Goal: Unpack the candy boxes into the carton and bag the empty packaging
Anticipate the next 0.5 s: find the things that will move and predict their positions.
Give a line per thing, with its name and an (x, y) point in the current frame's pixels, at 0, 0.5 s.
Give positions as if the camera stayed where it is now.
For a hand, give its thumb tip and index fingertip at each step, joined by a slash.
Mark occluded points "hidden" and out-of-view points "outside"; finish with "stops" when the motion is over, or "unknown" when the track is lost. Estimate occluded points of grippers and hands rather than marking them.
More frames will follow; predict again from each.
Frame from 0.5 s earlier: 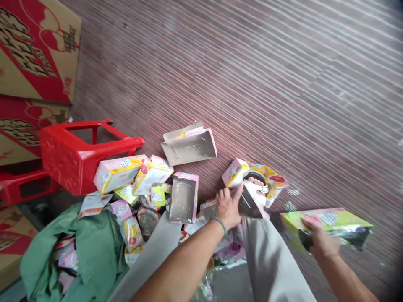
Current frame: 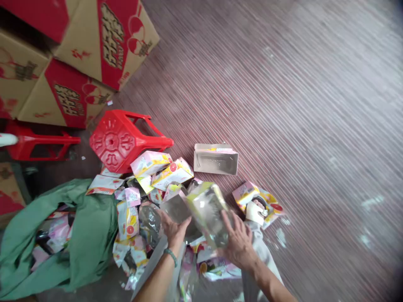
green and pink candy box: (210, 215) (209, 201)
open pink candy box with grey inside: (179, 213) (170, 209)
left hand: (188, 216)/(166, 207) (156, 280)/(154, 262)
right hand: (216, 238)/(222, 211) (226, 168)/(228, 169)

